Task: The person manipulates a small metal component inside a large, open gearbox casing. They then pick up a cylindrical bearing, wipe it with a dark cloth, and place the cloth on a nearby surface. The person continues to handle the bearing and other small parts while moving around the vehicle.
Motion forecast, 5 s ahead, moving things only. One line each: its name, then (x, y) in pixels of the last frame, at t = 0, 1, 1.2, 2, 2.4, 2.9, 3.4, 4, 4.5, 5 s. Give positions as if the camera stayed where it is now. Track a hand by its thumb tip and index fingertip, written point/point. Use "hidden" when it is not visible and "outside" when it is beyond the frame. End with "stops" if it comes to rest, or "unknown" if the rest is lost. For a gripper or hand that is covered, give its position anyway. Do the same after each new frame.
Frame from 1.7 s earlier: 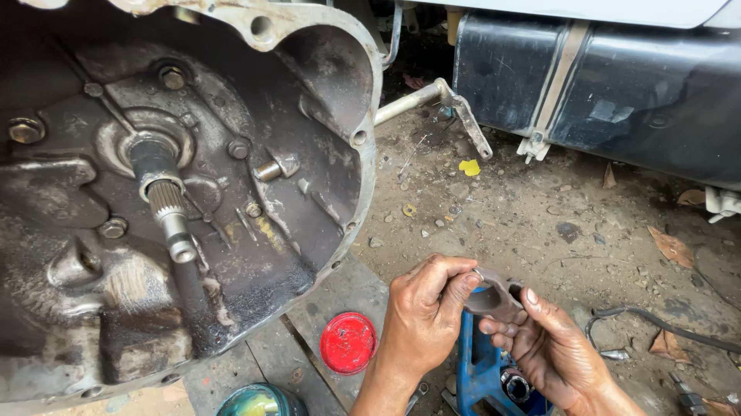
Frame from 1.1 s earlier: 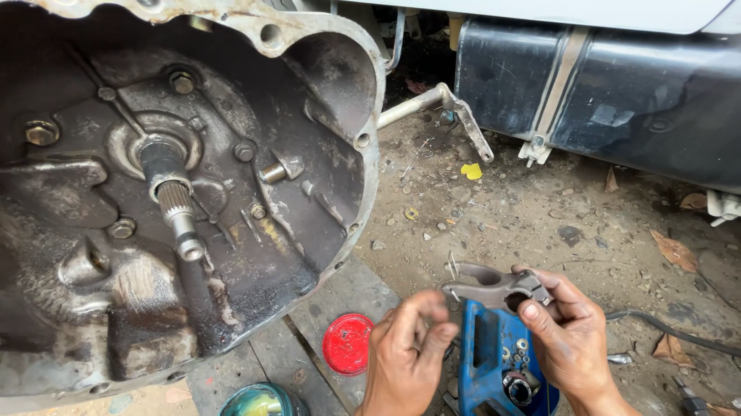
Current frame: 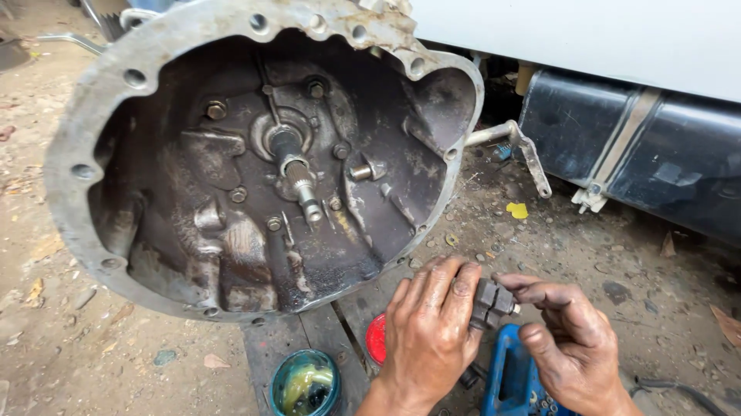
dark metal clutch release fork: (484, 303) (239, 324) (205, 348) (212, 335) (217, 333) (220, 324) (219, 323) (226, 313) (225, 315) (219, 313)
small steel bolt: (514, 309) (287, 321) (285, 321) (278, 323) (274, 323) (283, 317) (278, 314) (278, 317) (279, 320) (284, 304)
left hand: (475, 314)/(477, 264) (223, 324)/(202, 259) (183, 334)/(166, 278) (189, 337)/(167, 279) (189, 331)/(171, 277) (190, 327)/(177, 272) (191, 324)/(173, 269) (197, 325)/(182, 265) (195, 315)/(177, 262) (200, 309)/(179, 256)
right hand: (521, 332)/(521, 299) (276, 316)/(300, 333) (254, 343)/(288, 368) (254, 344)/(266, 354) (275, 320)/(277, 342) (301, 318)/(285, 311) (296, 315)/(279, 305) (275, 302)/(277, 326) (287, 304)/(271, 290) (277, 320)/(294, 321)

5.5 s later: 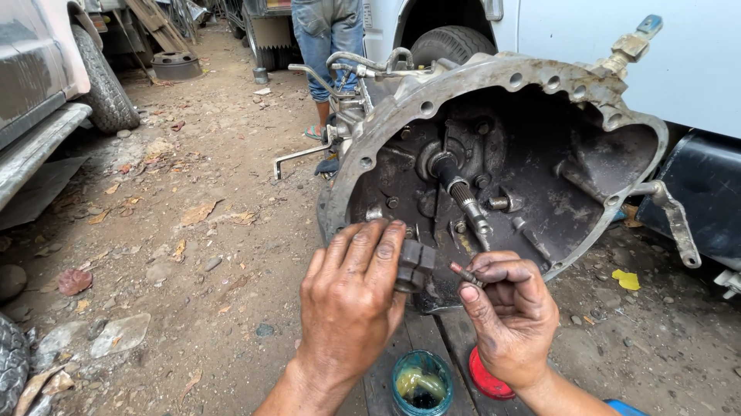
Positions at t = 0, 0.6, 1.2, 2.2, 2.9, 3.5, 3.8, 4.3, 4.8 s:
dark metal clutch release fork: (413, 263) (410, 266) (408, 265) (423, 274) (432, 282) (413, 270) (414, 271) (418, 273) (430, 282)
small steel bolt: (467, 275) (453, 270) (445, 271) (456, 267) (447, 270) (450, 270) (443, 273) (447, 277) (457, 286)
left hand: (396, 272)/(396, 222) (415, 279)/(401, 234) (420, 284)/(406, 247) (403, 282)/(413, 233) (408, 287)/(421, 237) (436, 292)/(422, 252) (430, 289)/(420, 251) (414, 289)/(411, 242) (411, 299)/(418, 246)
right hand: (464, 292)/(483, 279) (476, 271)/(468, 272) (457, 287)/(462, 270) (460, 291)/(476, 277) (455, 292)/(464, 269) (459, 290)/(468, 275) (451, 294)/(462, 281) (448, 293)/(456, 279) (475, 278)/(452, 277)

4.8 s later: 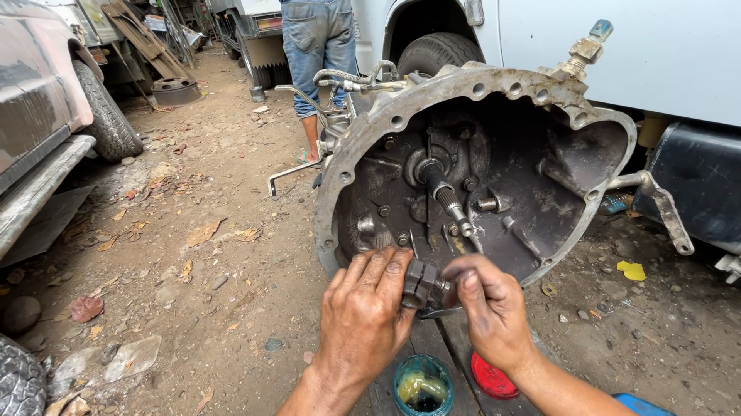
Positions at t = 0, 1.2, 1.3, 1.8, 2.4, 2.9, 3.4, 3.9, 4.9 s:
dark metal clutch release fork: (419, 284) (415, 287) (413, 284) (417, 286) (418, 283) (422, 283) (423, 284) (436, 291) (420, 282)
left hand: (403, 302)/(404, 250) (400, 300)/(396, 255) (399, 306)/(395, 255) (400, 308)/(396, 258) (397, 298)/(392, 254) (394, 294)/(396, 248) (405, 272)/(408, 237) (414, 274)/(420, 248) (396, 276)/(402, 240)
right hand: (461, 277)/(441, 278) (452, 283)/(440, 306) (437, 300)/(445, 283) (448, 272)/(452, 313) (453, 264)/(442, 297) (450, 271)/(457, 311) (445, 290)/(443, 283) (461, 285)/(444, 309) (450, 273)/(452, 311)

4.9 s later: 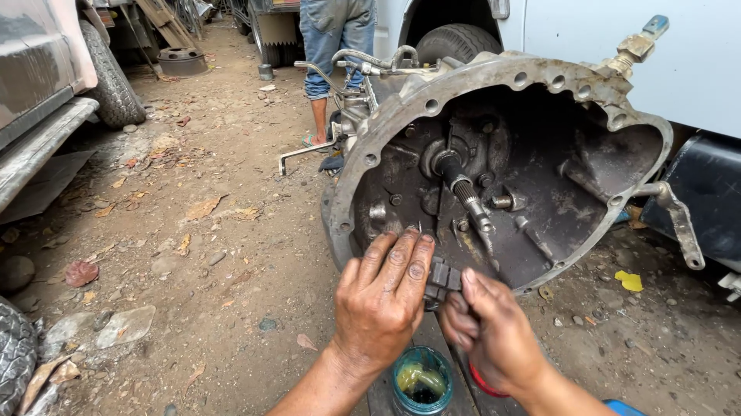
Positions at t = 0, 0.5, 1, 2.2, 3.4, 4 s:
dark metal clutch release fork: (440, 281) (442, 284) (440, 286) (434, 285) (452, 299) (453, 316)
left hand: (415, 272)/(425, 235) (427, 277)/(433, 238) (426, 279)/(429, 241) (418, 299)/(426, 246) (437, 290)/(432, 274) (445, 304)/(453, 257)
right hand: (468, 275)/(467, 314) (459, 293)/(454, 304) (453, 297)/(447, 290) (458, 302)/(461, 288) (476, 314)/(475, 297) (473, 334)/(452, 307)

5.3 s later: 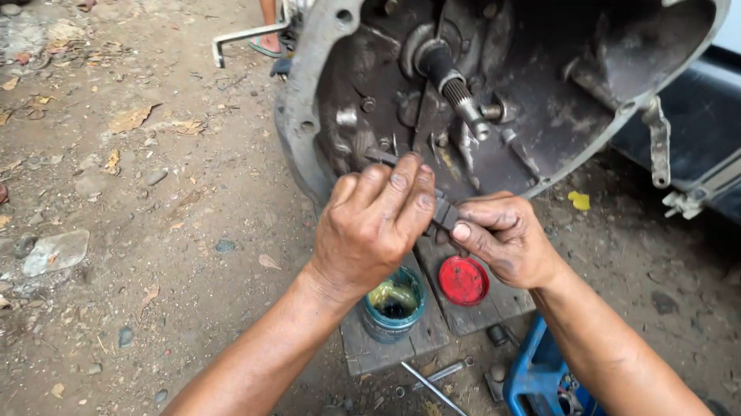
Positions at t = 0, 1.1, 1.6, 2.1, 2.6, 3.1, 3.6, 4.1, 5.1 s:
dark metal clutch release fork: (439, 214) (432, 209) (435, 200) (447, 197) (438, 198) (437, 207) (479, 230) (485, 217) (514, 233)
small steel bolt: hidden (472, 220) hidden hidden hidden (483, 209) hidden hidden (536, 237)
left hand: (421, 189)/(426, 169) (430, 177)/(435, 164) (434, 163)/(437, 156) (452, 171)/(454, 157) (437, 192)/(452, 165) (446, 221)/(457, 179) (477, 237)/(495, 208) (490, 220)/(502, 201) (503, 246)/(513, 224)
right hand: (452, 230)/(446, 244) (466, 234)/(466, 231) (474, 221)/(470, 232) (486, 213)/(480, 233) (484, 211)/(484, 241) (482, 226)/(484, 227) (524, 228)/(549, 245) (549, 222)/(553, 244) (522, 239)/(539, 244)

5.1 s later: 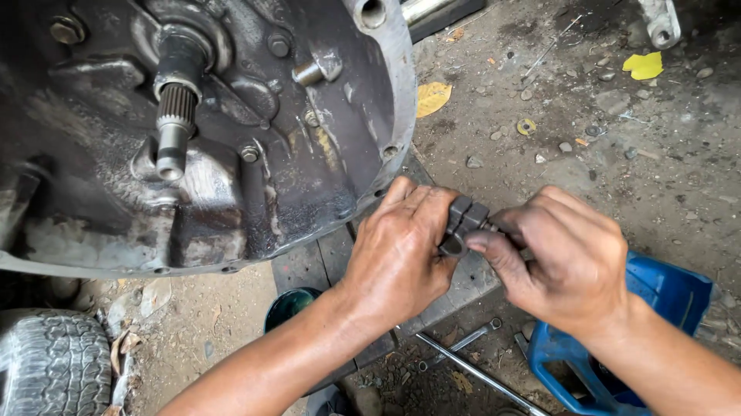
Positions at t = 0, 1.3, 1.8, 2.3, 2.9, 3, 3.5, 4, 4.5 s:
dark metal clutch release fork: (462, 223) (436, 248) (440, 250) (441, 250) (434, 246) (431, 245) (416, 245) (418, 270) (532, 351)
small steel bolt: (491, 226) (462, 248) (465, 250) (464, 250) (463, 247) (470, 249) (472, 240) (478, 249) (478, 249)
left hand: (453, 244)/(451, 214) (425, 271)/(432, 234) (421, 271)/(428, 235) (429, 278)/(429, 251) (435, 267)/(425, 249) (432, 263)/(429, 251) (413, 275)/(424, 240) (437, 300)/(442, 255) (567, 383)/(562, 317)
right hand: (468, 236)/(500, 235) (468, 254)/(478, 260) (465, 272)/(472, 242) (470, 256)/(474, 256) (473, 260)/(478, 248) (485, 261)/(488, 249) (480, 251)/(486, 241) (525, 243)/(538, 245) outside

